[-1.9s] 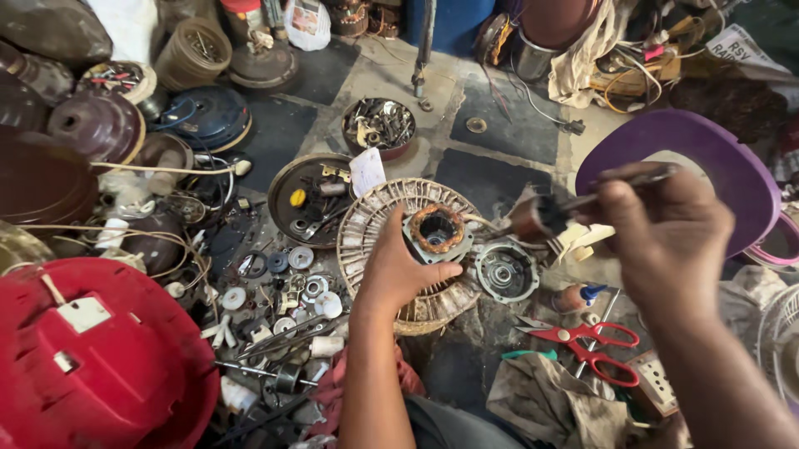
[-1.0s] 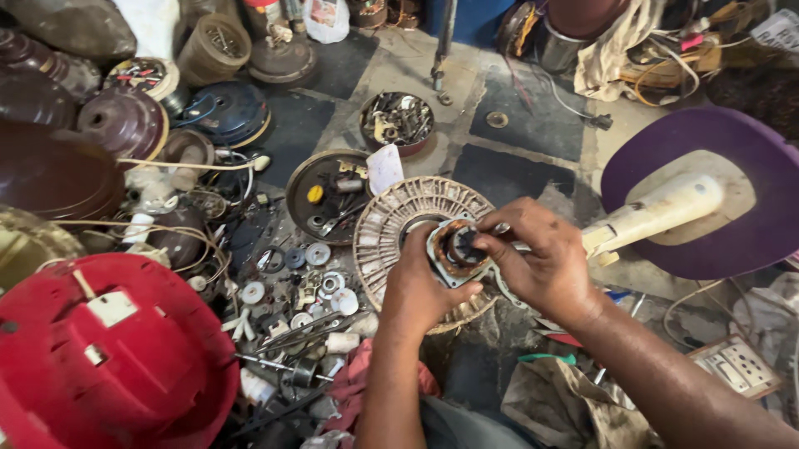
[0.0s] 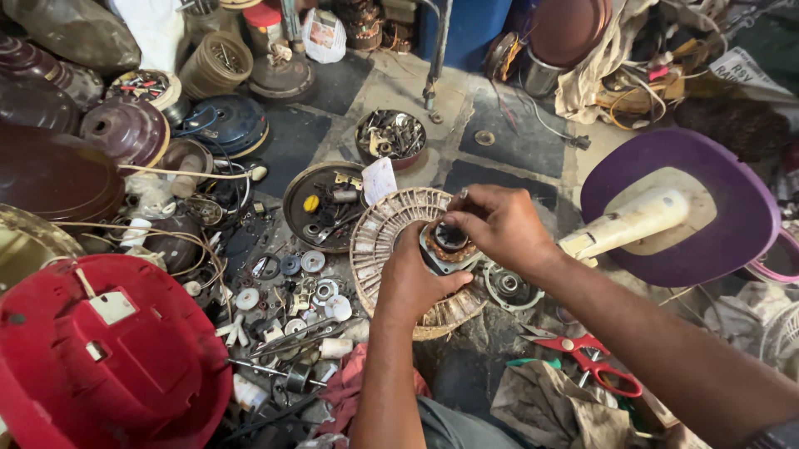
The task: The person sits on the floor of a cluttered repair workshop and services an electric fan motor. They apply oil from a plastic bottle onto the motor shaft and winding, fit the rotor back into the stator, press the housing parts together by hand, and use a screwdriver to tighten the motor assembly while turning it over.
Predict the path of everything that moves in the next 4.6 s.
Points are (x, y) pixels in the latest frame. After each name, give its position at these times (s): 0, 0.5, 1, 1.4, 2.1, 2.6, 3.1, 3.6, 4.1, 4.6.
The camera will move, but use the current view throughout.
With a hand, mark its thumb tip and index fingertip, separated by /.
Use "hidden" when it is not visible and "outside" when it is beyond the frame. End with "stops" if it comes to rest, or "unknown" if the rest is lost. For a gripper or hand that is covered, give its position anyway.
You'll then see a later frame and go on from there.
left hand: (471, 279)/(431, 227) (477, 275)/(436, 224) (480, 280)/(437, 225) (480, 281)/(438, 227) (482, 280)/(438, 225) (483, 282)/(437, 224) (480, 282)/(436, 227) (472, 288)/(415, 220) (470, 275)/(415, 218) (465, 299)/(445, 287)
right hand: (454, 220)/(457, 211) (463, 210)/(455, 197) (457, 210)/(476, 208) (465, 215)/(459, 206) (475, 216)/(465, 188) (461, 210)/(476, 196) (458, 201)/(486, 204) (589, 399)/(584, 412) (601, 418)/(606, 389) (578, 338)/(607, 301)

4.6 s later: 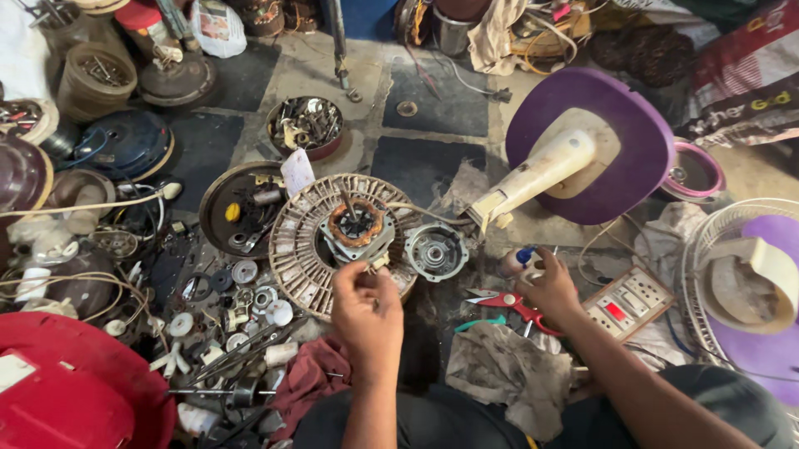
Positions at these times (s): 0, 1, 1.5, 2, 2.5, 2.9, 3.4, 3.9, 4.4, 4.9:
fan motor stator with copper winding: (358, 232) (370, 227) (378, 224) (378, 222) (380, 222) (378, 222) (372, 228) stops
rotor with steel shaft: (356, 222) (367, 217) (378, 214) (378, 212) (379, 211) (377, 212) (371, 217) stops
plastic oil bottle with blue nozzle: (521, 262) (445, 207) (424, 208) (427, 204) (427, 204) (437, 199) (516, 260) (491, 257) (487, 260) (496, 260)
left hand: (388, 271)/(367, 264) (368, 251)/(367, 277) (367, 251)/(371, 271) (368, 250)/(374, 268) (368, 250)/(373, 269) (366, 251)/(371, 270) (359, 258)/(360, 276) stops
right hand: (513, 285)/(536, 244) (461, 232)/(474, 188) (445, 224)/(457, 179) (443, 223)/(457, 182) (442, 218)/(457, 179) (455, 216)/(471, 171) (522, 268)/(535, 245) (491, 269)/(508, 240) (488, 269)/(501, 244) (496, 270)/(510, 244)

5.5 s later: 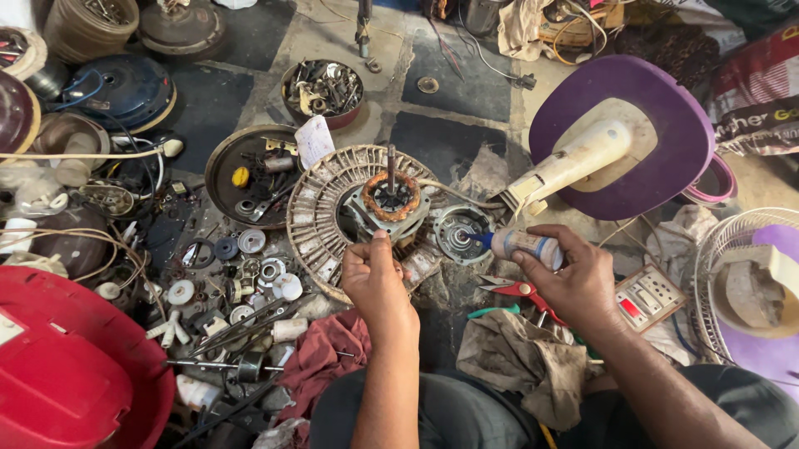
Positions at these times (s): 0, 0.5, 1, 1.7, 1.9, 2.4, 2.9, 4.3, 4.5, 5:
fan motor stator with copper winding: (391, 206) (390, 205) (389, 208) (379, 206) (379, 207) (447, 202) (467, 216) (398, 227) stops
rotor with steel shaft: (392, 195) (391, 194) (389, 196) (375, 196) (374, 195) (448, 192) (460, 207) (373, 214) (382, 216) (379, 211)
plastic oil bottle with blue nozzle: (524, 247) (525, 246) (540, 254) (571, 251) (564, 243) (598, 254) (577, 266) (698, 328) stops
left hand: (379, 234)/(379, 254) (378, 234)/(378, 254) (399, 245)/(339, 206) (414, 228)/(347, 181) (409, 223)/(348, 182) (475, 212)/(411, 171) (514, 242)/(425, 183) (438, 241)/(349, 207) (446, 243)/(360, 207) (445, 236)/(359, 205)
right hand: (517, 257)/(533, 232) (518, 256)/(534, 230) (552, 259)/(546, 249) (542, 245)/(563, 230) (550, 258)/(584, 230) (479, 293)/(506, 202) (587, 278)/(577, 239) (537, 312)/(531, 271) (525, 311)/(518, 277) (541, 258)/(528, 216)

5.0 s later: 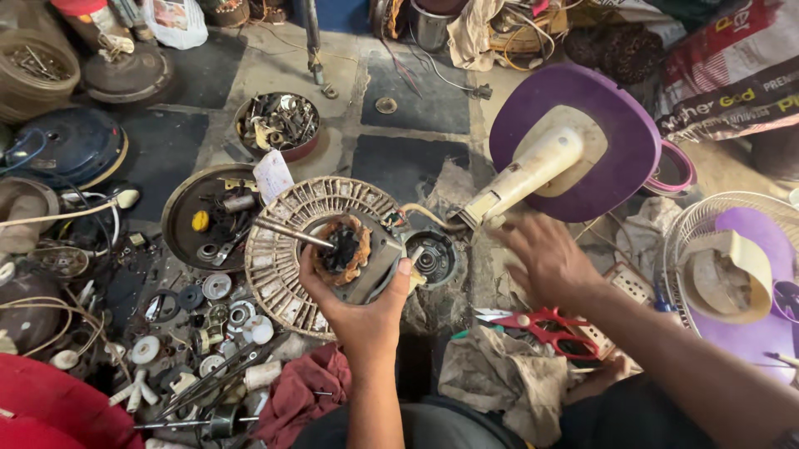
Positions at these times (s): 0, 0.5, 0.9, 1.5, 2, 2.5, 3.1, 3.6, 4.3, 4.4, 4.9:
fan motor stator with copper winding: (360, 258) (377, 243) (483, 243) (489, 264) (523, 278) (579, 295) (573, 270) (587, 245) (572, 236) (563, 238) (552, 241)
rotor with steel shaft: (335, 246) (340, 236) (437, 221) (452, 241) (460, 240) (515, 254) (585, 190) (592, 166) (543, 162) (530, 160) (520, 172)
fan stand with purple base: (553, 152) (554, 162) (532, 277) (562, 280) stops
grey metal motor end cover: (429, 258) (483, 137) (556, 147) (648, 110) stops
left hand: (404, 264)/(315, 241) (424, 269)/(336, 213) (534, 298)/(433, 189) (522, 288)/(453, 225) (534, 286)/(513, 237) (596, 336)/(544, 278) (537, 230)/(570, 233) (551, 218)/(580, 204) (507, 243)/(519, 216) (501, 250)/(496, 230) (465, 266)/(467, 246)
right hand: (511, 269)/(492, 229) (525, 169)/(554, 128) (503, 217)/(526, 190) (507, 243)/(516, 190) (581, 344)/(536, 247) (603, 354)/(586, 259) (549, 312)/(616, 253) (568, 289)/(629, 201) (567, 299)/(591, 201) (559, 299)/(582, 200) (558, 306)/(579, 204)

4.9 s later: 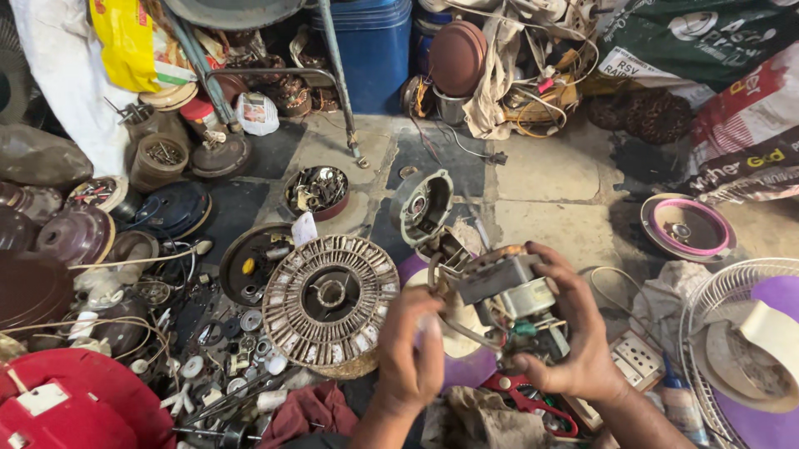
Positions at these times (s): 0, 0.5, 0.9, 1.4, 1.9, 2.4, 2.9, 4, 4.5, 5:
fan motor stator with copper winding: (512, 299) (506, 302) (501, 317) (505, 318) (499, 307) (492, 305) (490, 312) (509, 284) (524, 253) (507, 234)
rotor with steel shaft: (482, 237) (465, 244) (450, 250) (454, 251) (464, 240) (454, 240) (445, 248) (460, 229) (464, 217) (459, 207)
grey metal motor end cover: (422, 206) (422, 206) (419, 207) (421, 210) (421, 210) (421, 210) (421, 210) (443, 197) stops
left hand: (436, 317)/(435, 300) (416, 245)/(354, 195) (439, 247)/(383, 193) (441, 292)/(449, 268) (452, 344)/(444, 307) (453, 330)/(433, 312) (411, 294)/(415, 294) (406, 184)/(429, 179) (410, 194)/(437, 188) (420, 199)/(441, 186)
right hand: (516, 362)/(538, 267) (530, 361)/(532, 266) (524, 381)/(520, 281) (521, 384)/(520, 286) (514, 372)/(529, 276) (507, 370)/(522, 268) (513, 375)/(519, 277) (549, 334)/(540, 250) (580, 282)/(548, 221) (557, 252)/(530, 203)

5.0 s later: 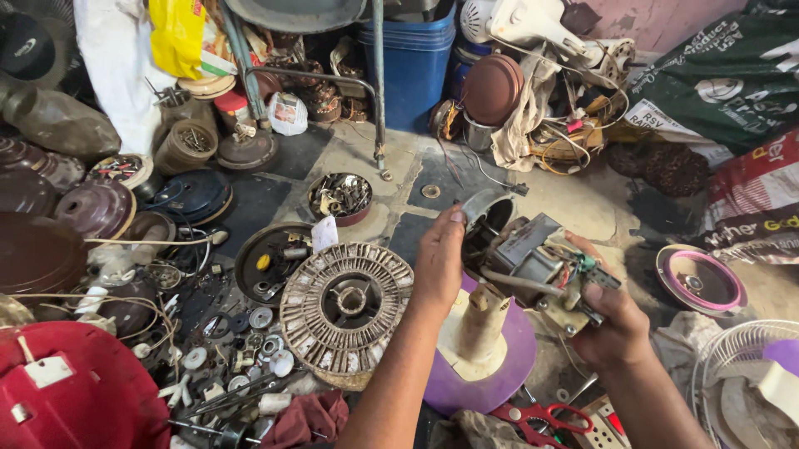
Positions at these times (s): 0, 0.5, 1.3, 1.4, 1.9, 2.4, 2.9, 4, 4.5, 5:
fan motor stator with copper winding: (539, 264) (560, 257) (555, 249) (553, 249) (546, 246) (533, 236) (535, 233) (549, 215) (551, 218) (546, 222)
rotor with steel shaft: (494, 232) (505, 223) (507, 213) (505, 213) hidden hidden hidden hidden hidden hidden
grey metal motor end cover: (484, 218) (492, 206) (492, 206) (492, 206) (500, 199) (503, 207) (502, 207) (511, 203) (505, 202) (499, 208)
left hand: (459, 219)/(478, 209) (504, 270)/(484, 230) (517, 297)/(516, 287) (511, 282)/(508, 275) (479, 180)/(489, 166) (476, 202)/(494, 180) (518, 224)/(504, 178) (539, 204)/(498, 167) (369, 292)/(353, 264) outside/(340, 448)
right hand: (593, 288)/(563, 237) (618, 261)/(569, 236) (613, 260)/(565, 229) (604, 259)/(561, 228) (601, 249)/(559, 220) (584, 249)/(552, 228) (587, 239)/(548, 218) (552, 191)/(542, 166) (532, 188)/(531, 172) (505, 184)/(510, 168)

